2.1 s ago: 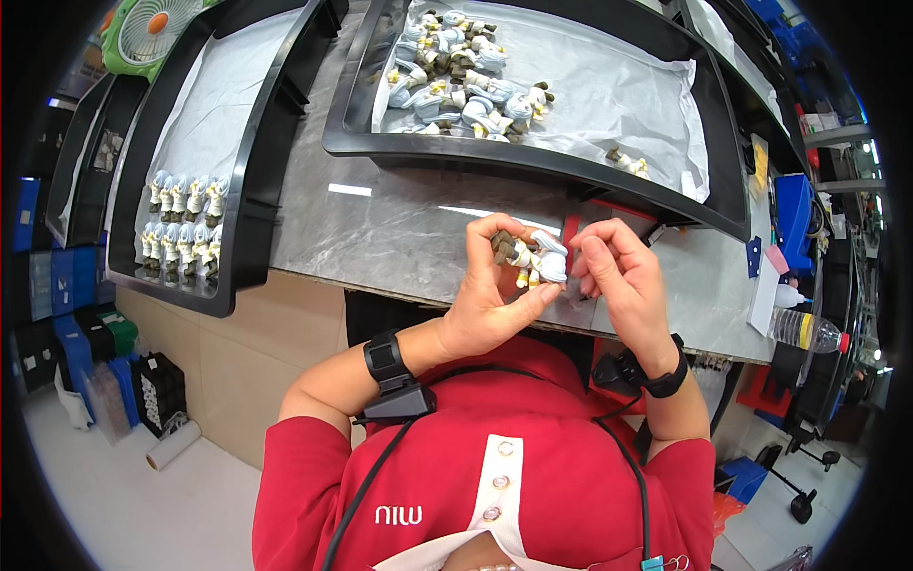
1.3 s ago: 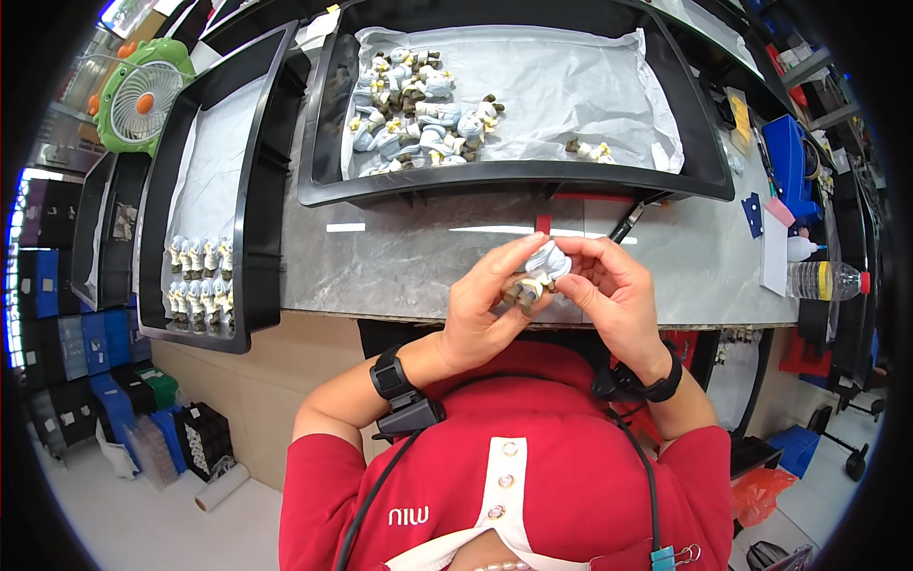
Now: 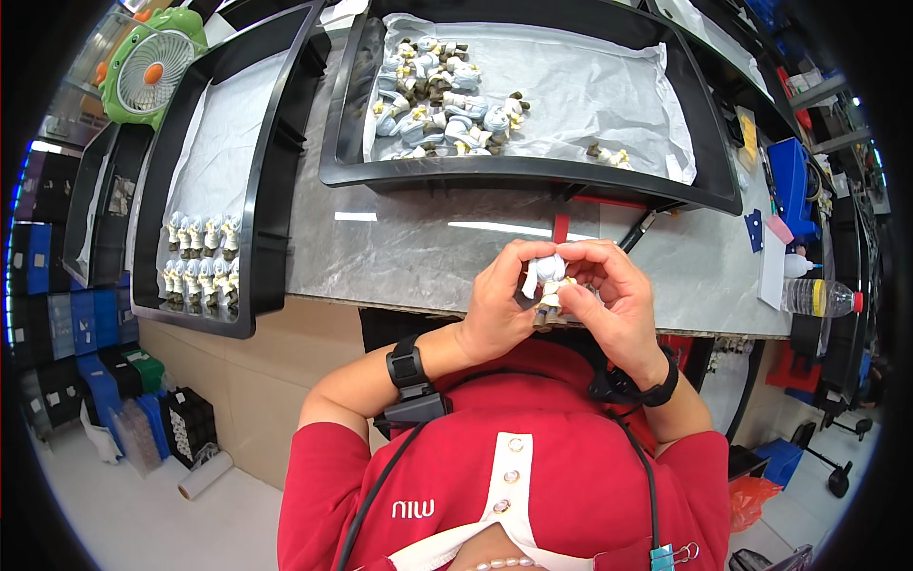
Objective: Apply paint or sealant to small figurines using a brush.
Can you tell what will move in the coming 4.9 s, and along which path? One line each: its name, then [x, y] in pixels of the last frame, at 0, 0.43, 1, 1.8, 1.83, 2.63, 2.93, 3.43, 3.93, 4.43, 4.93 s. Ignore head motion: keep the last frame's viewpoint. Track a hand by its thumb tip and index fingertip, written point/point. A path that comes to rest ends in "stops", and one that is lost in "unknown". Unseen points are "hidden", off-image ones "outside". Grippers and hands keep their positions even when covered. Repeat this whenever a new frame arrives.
small blue-and-white figurine: [549, 285] [564, 283] [561, 300] [564, 300] [564, 300] [599, 273] [603, 253] stops
left hand: [566, 294]/[552, 247] [547, 296]/[553, 245] [548, 293]/[552, 262] [546, 293]/[549, 269] [546, 294]/[550, 270] outside outside outside outside outside [562, 247]/[561, 163]
right hand: [562, 291]/[566, 250] [558, 327]/[579, 260] [562, 342]/[574, 267] [567, 345]/[576, 262] [569, 345]/[578, 262] [595, 318]/[621, 240] [596, 296]/[631, 220] [596, 285]/[627, 211] unknown

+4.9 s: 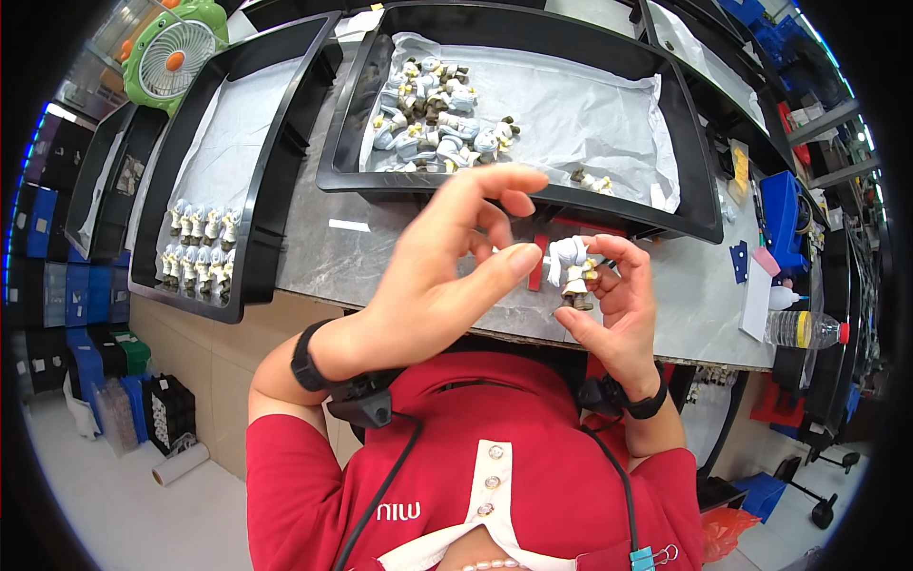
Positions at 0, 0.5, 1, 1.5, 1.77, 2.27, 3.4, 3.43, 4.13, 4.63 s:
small blue-and-white figurine: [572, 271] [568, 284] [569, 284] [569, 284] [565, 288] [555, 290] [523, 49] [524, 51] [545, 59] outside
left hand: [528, 258]/[534, 181] [554, 265]/[562, 241] [558, 261]/[561, 251] [554, 260]/[559, 249] [546, 264]/[553, 248] [545, 282]/[557, 250] [501, 52]/[522, 34] [503, 53]/[523, 37] [536, 65]/[550, 39] outside
right hand: [561, 315]/[601, 239] [559, 329]/[596, 239] [570, 325]/[598, 239] [578, 323]/[596, 242] [565, 332]/[589, 248] [552, 334]/[580, 255] [561, 55]/[547, 35] [561, 57]/[548, 37] [583, 54]/[564, 47] [636, 57]/[614, 41]

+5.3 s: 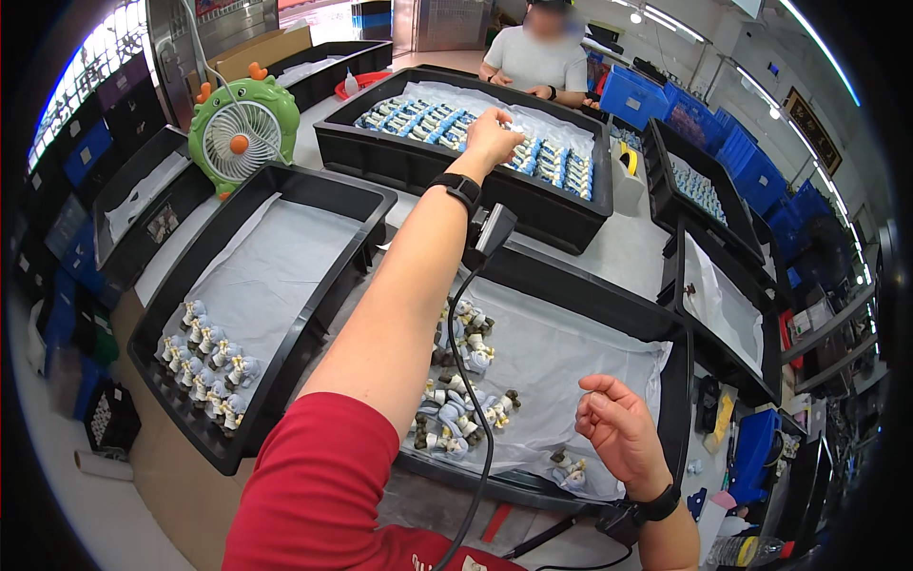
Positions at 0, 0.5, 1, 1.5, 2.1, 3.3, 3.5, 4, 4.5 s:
small blue-and-white figurine: [508, 127] [519, 132] [521, 138] [532, 122] [548, 94] hidden hidden hidden hidden
left hand: [524, 138]/[509, 125] [533, 144]/[517, 130] [534, 146]/[523, 134] [540, 128]/[529, 115] [557, 101]/[537, 92] [530, 470]/[538, 460] [526, 462]/[532, 456] stops
right hand: [598, 398]/[585, 383] [596, 403]/[583, 388] [594, 403]/[579, 390] [595, 397]/[581, 386] [584, 408]/[567, 397] [583, 392]/[570, 382] [583, 395]/[570, 385] [579, 401]/[566, 392] [578, 404]/[562, 395]

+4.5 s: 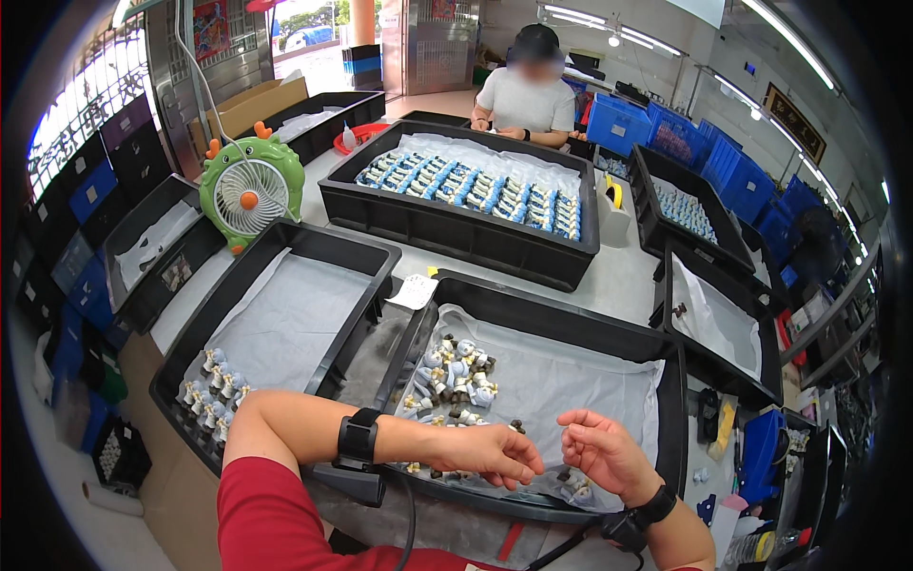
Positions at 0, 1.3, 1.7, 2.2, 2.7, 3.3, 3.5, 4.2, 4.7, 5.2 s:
left hand: [532, 477]/[537, 474] [534, 476]/[541, 472] [537, 474]/[540, 469] [535, 474]/[540, 469] [533, 472]/[538, 467] [533, 467]/[538, 463] [543, 462]/[551, 458] [545, 389]/[541, 361] [534, 361]/[515, 334] [532, 360]/[515, 334]
right hand: [577, 427]/[563, 420] [567, 441]/[549, 435] [558, 452]/[539, 446] [562, 447]/[543, 441] [562, 445]/[544, 441] [562, 444]/[544, 440] [564, 441]/[544, 438] [564, 443]/[547, 439] [577, 438]/[560, 434] [642, 410]/[620, 396]

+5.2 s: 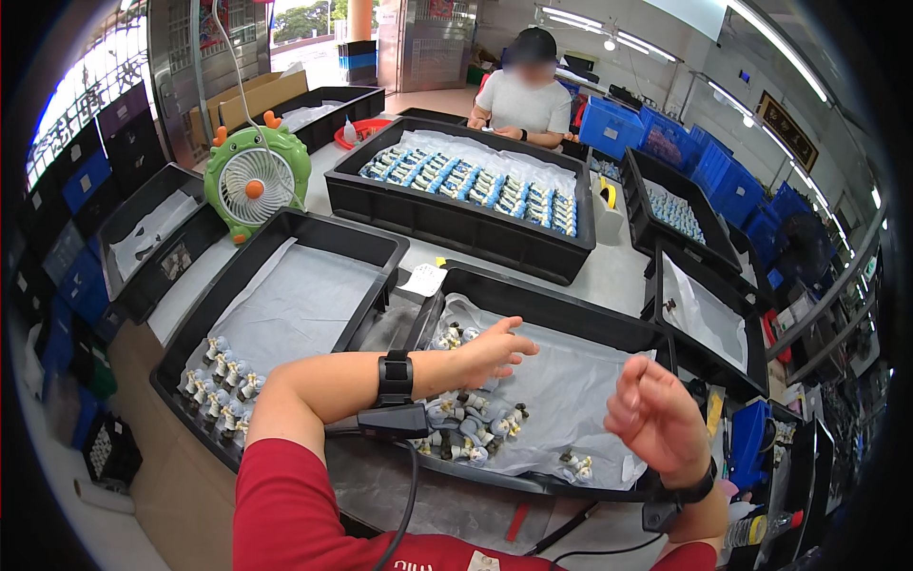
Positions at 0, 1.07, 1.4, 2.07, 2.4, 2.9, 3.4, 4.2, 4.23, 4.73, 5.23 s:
left hand: [536, 349]/[516, 325] [549, 351]/[557, 347] [539, 341]/[562, 296] [325, 527]/[299, 522] [264, 546]/[225, 547] unknown
right hand: [643, 386]/[624, 373] [570, 368]/[552, 354] [574, 370]/[556, 357] [565, 374]/[548, 358] [567, 378]/[550, 364] [561, 377]/[544, 365] [560, 377]/[543, 366] [565, 375]/[550, 366] [565, 375]/[550, 366] [562, 381]/[544, 374] [572, 370]/[543, 372]

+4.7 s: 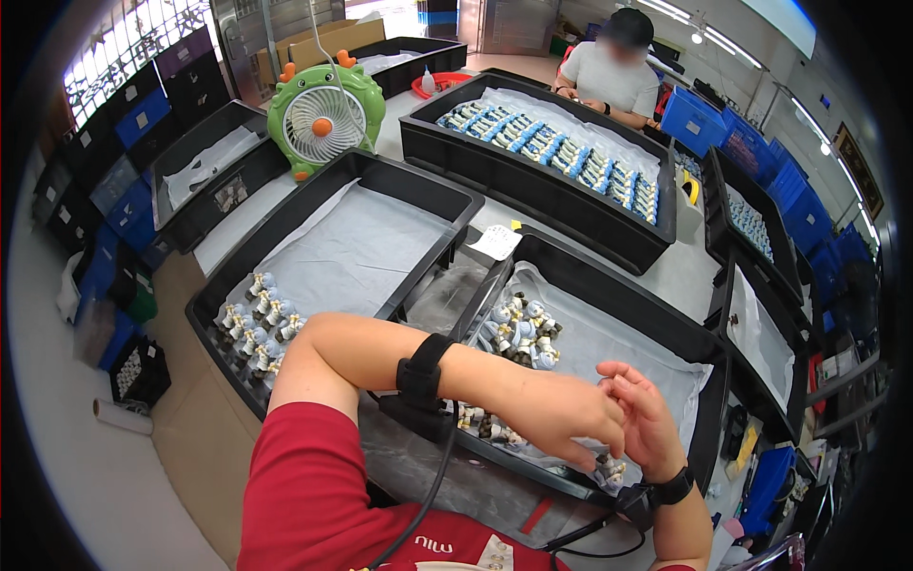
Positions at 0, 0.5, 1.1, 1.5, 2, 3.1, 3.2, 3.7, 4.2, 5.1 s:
small blue-and-white figurine: hidden hidden hidden hidden hidden [658, 103] [658, 103] [658, 103] [675, 140] [696, 199]
left hand: [585, 463]/[609, 451] [609, 428]/[622, 418] [600, 436]/[621, 424] [593, 448]/[615, 438] [597, 449]/[607, 445] [627, 145]/[617, 141] [622, 147]/[601, 141] [644, 125]/[627, 117] [619, 130]/[626, 117] [682, 195]/[685, 200]
right hand: [620, 378]/[603, 366] [632, 369]/[601, 364] [631, 366]/[597, 359] [628, 368]/[596, 368] [629, 369]/[592, 372] [636, 366]/[605, 362] [635, 365]/[606, 360] [652, 368]/[626, 357] [631, 377]/[602, 373] [590, 402]/[572, 389]

